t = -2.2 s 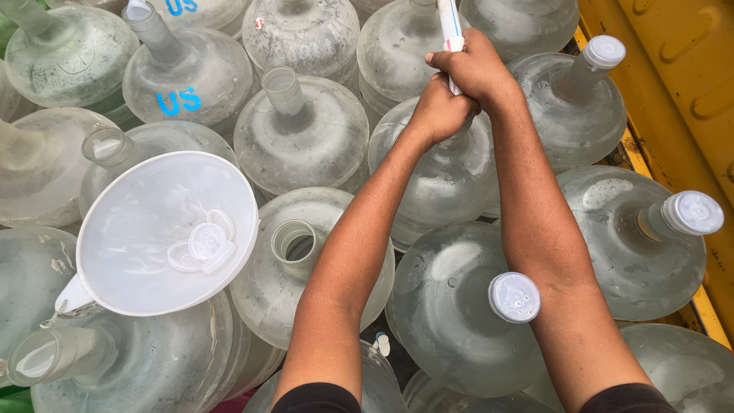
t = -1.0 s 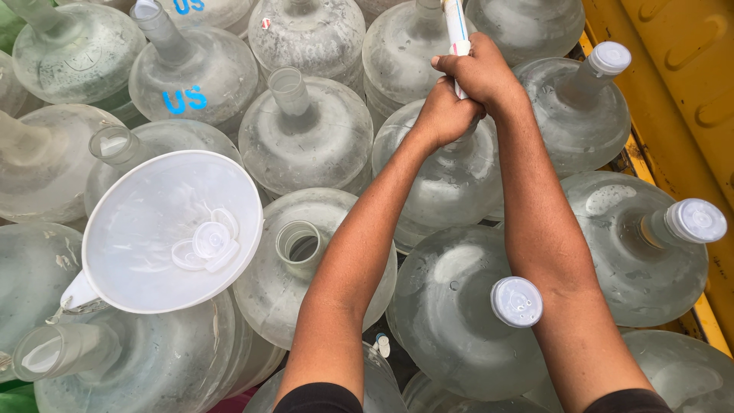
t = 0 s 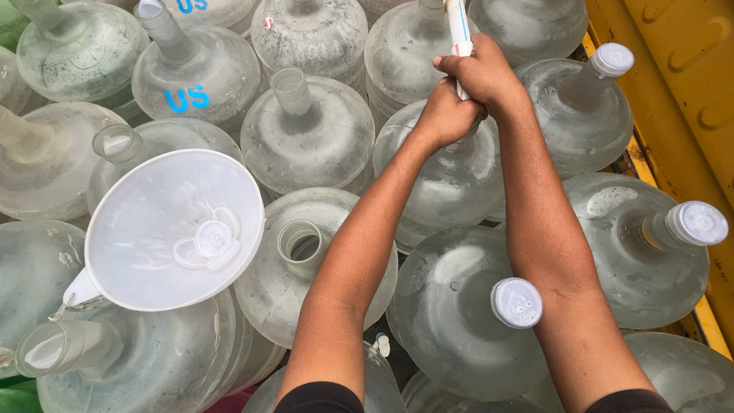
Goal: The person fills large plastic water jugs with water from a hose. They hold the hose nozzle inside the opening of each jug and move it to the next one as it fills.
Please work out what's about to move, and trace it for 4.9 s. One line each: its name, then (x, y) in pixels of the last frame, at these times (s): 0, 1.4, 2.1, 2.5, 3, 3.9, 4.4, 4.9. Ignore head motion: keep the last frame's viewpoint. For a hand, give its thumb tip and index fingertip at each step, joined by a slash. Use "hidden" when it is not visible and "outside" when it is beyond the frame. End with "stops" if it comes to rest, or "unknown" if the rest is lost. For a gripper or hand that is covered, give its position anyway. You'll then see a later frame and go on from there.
left hand: (479, 109)/(482, 105) (478, 110)/(481, 107) (478, 111)/(481, 108) (478, 110)/(481, 108) (474, 108)/(479, 105) (492, 100)/(487, 86) (492, 109)/(494, 103) (472, 105)/(471, 100)
right hand: (439, 62)/(456, 55) (438, 63)/(455, 58) (438, 62)/(454, 58) (441, 53)/(455, 57) (437, 49)/(451, 65) (451, 33)/(458, 46) (458, 53)/(459, 51) (433, 48)/(444, 57)

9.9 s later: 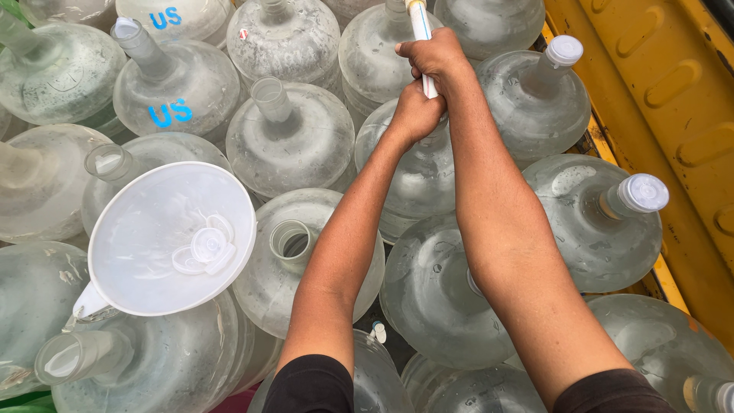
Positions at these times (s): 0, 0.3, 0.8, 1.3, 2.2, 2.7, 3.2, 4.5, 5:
left hand: (441, 102)/(444, 95) (443, 104)/(429, 104) outside/(716, 393) outside (424, 55)/(403, 49) (424, 77)/(436, 86) (441, 102)/(441, 91) unknown

